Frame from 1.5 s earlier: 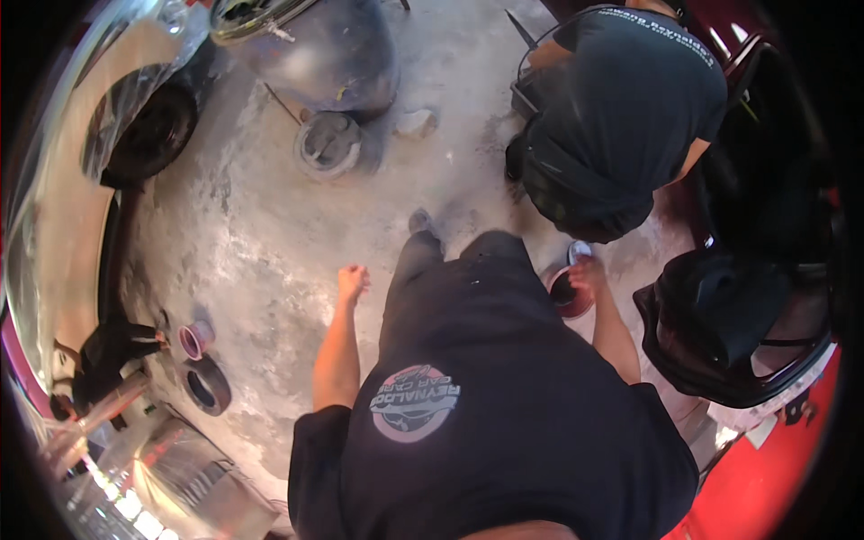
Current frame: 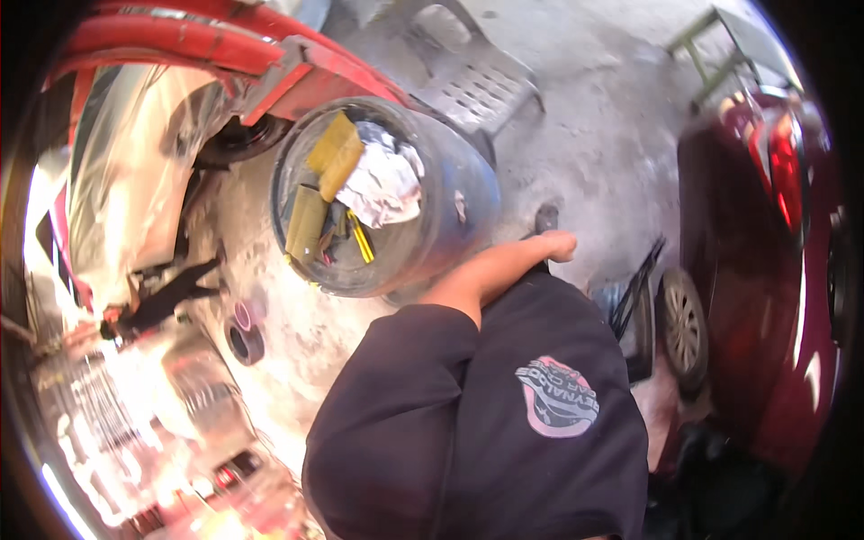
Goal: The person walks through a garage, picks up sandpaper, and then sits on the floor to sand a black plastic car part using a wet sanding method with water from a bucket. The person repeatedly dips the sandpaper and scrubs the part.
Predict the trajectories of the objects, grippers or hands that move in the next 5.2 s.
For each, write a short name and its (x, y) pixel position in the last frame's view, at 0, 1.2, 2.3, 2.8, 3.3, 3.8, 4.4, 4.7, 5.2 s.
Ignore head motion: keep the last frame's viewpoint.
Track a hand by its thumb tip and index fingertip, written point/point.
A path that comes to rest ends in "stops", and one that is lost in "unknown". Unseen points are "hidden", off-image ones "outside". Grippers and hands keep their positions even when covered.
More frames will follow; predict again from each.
folded sandpaper, dark grey with tan backing: hidden hidden (307, 236) (295, 248) (287, 231) (300, 226) (300, 174) (362, 69) (443, 26)
curled olive-yellow sandpaper sheet: (305, 223) (308, 217) (351, 203) (340, 222) (340, 222) (340, 222) (340, 222) (347, 194) (289, 259)
left hand: (562, 252)/(562, 250) (311, 236)/(291, 228) (365, 217)/(354, 213) (301, 252)/(299, 252) (294, 247)/(298, 243) (279, 250)/(275, 246) (302, 207)/(282, 203) (377, 196)/(325, 196) (301, 254)/(269, 259)
right hand: (637, 358)/(634, 355) (635, 138)/(626, 136) (484, 118)/(463, 115) (398, 195)/(364, 202) (312, 228)/(305, 216) (303, 185)/(315, 194) (314, 149)/(313, 157) (373, 52)/(357, 61) (451, 14)/(441, 22)

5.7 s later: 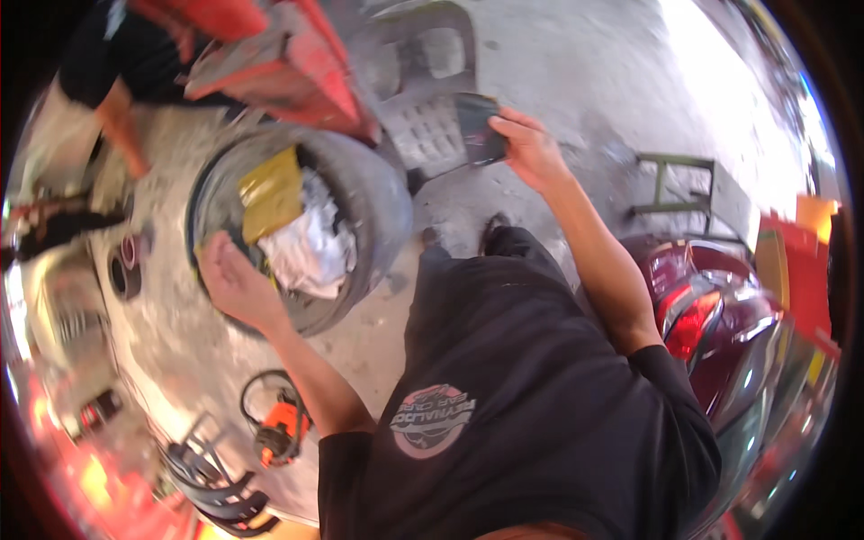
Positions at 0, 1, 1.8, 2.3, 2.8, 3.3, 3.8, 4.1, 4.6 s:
folded sandpaper, dark grey with tan backing: (479, 128) (625, 217) (700, 154) (747, 131) (772, 142) (787, 151) (793, 162) (795, 167) (796, 170)
left hand: (237, 235)/(229, 224) (516, 120)/(513, 124) (667, 45)/(663, 46) (685, 51)/(682, 51) (757, 84)/(753, 84) (743, 90)/(740, 89) (782, 114)/(780, 113) (778, 119)/(775, 118) (785, 126)/(783, 125)
right hand: (502, 120)/(492, 111) (624, 212)/(623, 213) (695, 157)/(693, 161) (743, 134)/(741, 132) (739, 153)/(737, 155) (784, 153)/(784, 153) (772, 161)/(771, 163) (793, 167)/(792, 168) (794, 171)/(793, 171)

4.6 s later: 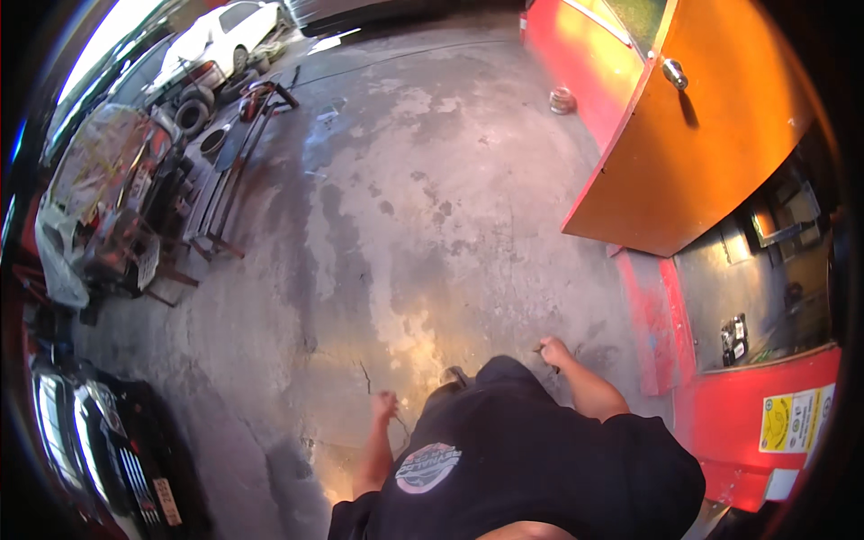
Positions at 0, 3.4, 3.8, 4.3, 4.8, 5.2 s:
folded sandpaper, dark grey with tan backing: (544, 354) hidden hidden (169, 128) (181, 138) (205, 167)
left hand: (391, 393)/(391, 394) (183, 47)/(182, 49) (219, 81)/(217, 86) (202, 86)/(203, 88) (181, 107)/(180, 111) (214, 149)/(221, 150)
right hand: (542, 347)/(536, 343) (189, 40)/(185, 40) (204, 87)/(202, 91) (170, 127)/(170, 132) (183, 136)/(186, 140) (206, 166)/(209, 169)

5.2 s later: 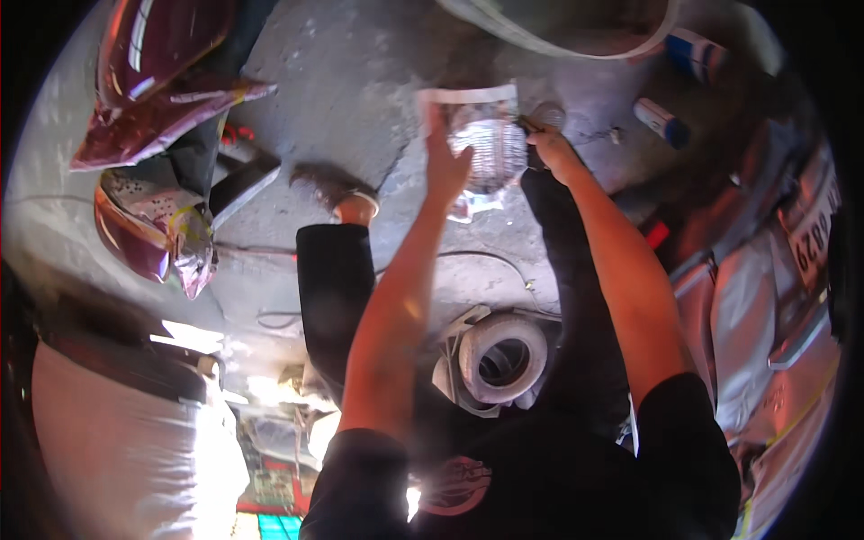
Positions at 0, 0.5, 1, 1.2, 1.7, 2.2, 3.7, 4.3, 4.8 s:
folded sandpaper, dark grey with tan backing: (535, 140) (460, 207) (531, 200) (517, 216) (550, 11) (491, 30) (429, 143) (432, 130) (426, 141)
newspaper-covered low seat: (479, 151) (448, 242) (443, 225) stops
paint-stained water bucket: (567, 20) (567, 20) (567, 20) (567, 20) outside outside (440, 120) (438, 84) (435, 113)
left hand: (469, 147)/(445, 112) (438, 251)/(411, 228) (558, 393)/(556, 372) (537, 461)/(549, 443) (453, 241)/(458, 215) (418, 181)/(415, 164) (461, 183)/(455, 177) (408, 234)/(405, 213) (116, 145)/(100, 135)
right hand: (534, 135)/(525, 125) (475, 222)/(459, 204) (527, 205)/(525, 189) (505, 228)/(508, 195) (521, 21)/(536, 8) (480, 44)/(497, 27) (445, 154)/(434, 138) (451, 140)/(427, 122) (442, 150)/(419, 126)

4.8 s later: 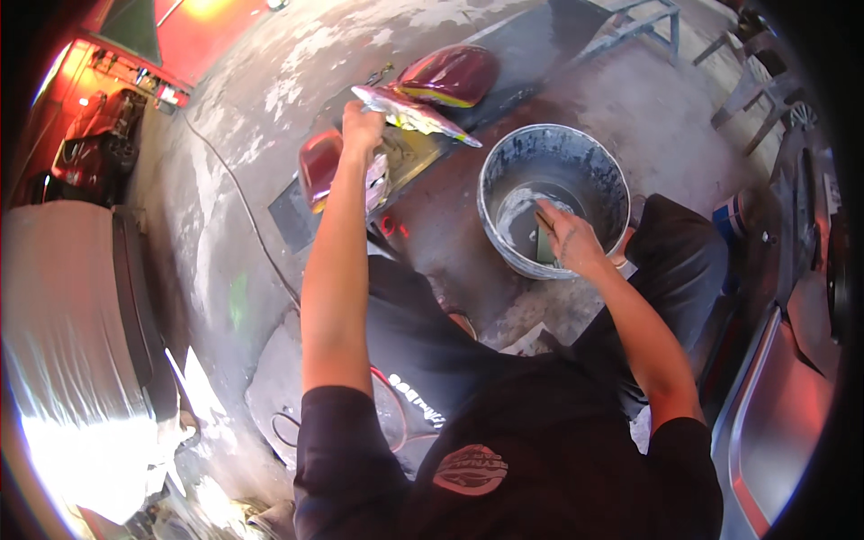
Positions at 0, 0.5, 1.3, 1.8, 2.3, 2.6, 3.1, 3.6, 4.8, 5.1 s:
folded sandpaper, dark grey with tan backing: (544, 220) (542, 223) (549, 221) (537, 223) (582, 188) (612, 170) hidden hidden (581, 161) (555, 182)
black plastic car part: hidden hidden (362, 163) (346, 159) (431, 75) (548, 192) (534, 210) hidden (524, 199) (540, 177)
small purple sponge: hidden hidden hidden hidden hidden hidden hidden hidden (573, 170) (538, 189)
left hand: (378, 111)/(368, 105) (397, 132)/(382, 130) (386, 141)/(364, 112) (353, 129)/(335, 112) (448, 69)/(405, 15) (555, 182)/(565, 143) (532, 187)/(537, 165) (519, 209)/(525, 188) (531, 192)/(529, 188) (526, 168)/(535, 169)
right hand: (553, 232)/(542, 206) (549, 233)/(542, 214) (553, 232)/(546, 208) (540, 233)/(536, 221) (574, 196)/(575, 177) (602, 180)/(604, 162) (531, 217)/(527, 213) (536, 236)/(540, 235) (582, 171)/(578, 160) (549, 197)/(544, 183)

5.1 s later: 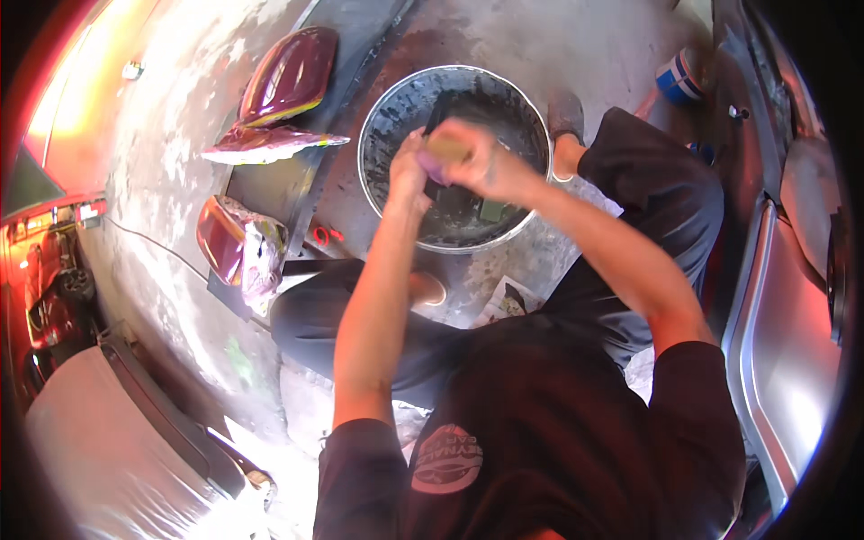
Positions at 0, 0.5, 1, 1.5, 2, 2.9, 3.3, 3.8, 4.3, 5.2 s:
folded sandpaper, dark grey with tan backing: (448, 146) (430, 129) (442, 117) (445, 172) (447, 197) (495, 127) (459, 158) (459, 175) (468, 127) (451, 165)
black plastic car part: (439, 132) (458, 183) (455, 172) (444, 135) (438, 137) (417, 156) (433, 160) (434, 159) (434, 162) (444, 176)
small purple sponge: (431, 165) (458, 114) (441, 134) (418, 162) (415, 183) (450, 191) (450, 191) (450, 191) (450, 191) hidden
left hand: (416, 134)/(430, 127) (419, 142)/(437, 138) (415, 137)/(435, 128) (420, 136)/(446, 131) (418, 140)/(443, 139) (394, 152)/(418, 151) (408, 146)/(430, 137) (418, 152)/(431, 138) (413, 153)/(436, 137) (415, 158)/(445, 147)
right hand: (448, 167)/(436, 152) (435, 138)/(434, 124) (444, 133)/(443, 116) (439, 177)/(433, 160) (446, 201)/(429, 183) (474, 110)/(473, 105) (430, 141)/(439, 131) (432, 151)/(438, 148) (438, 108)/(444, 104) (432, 131)/(444, 131)

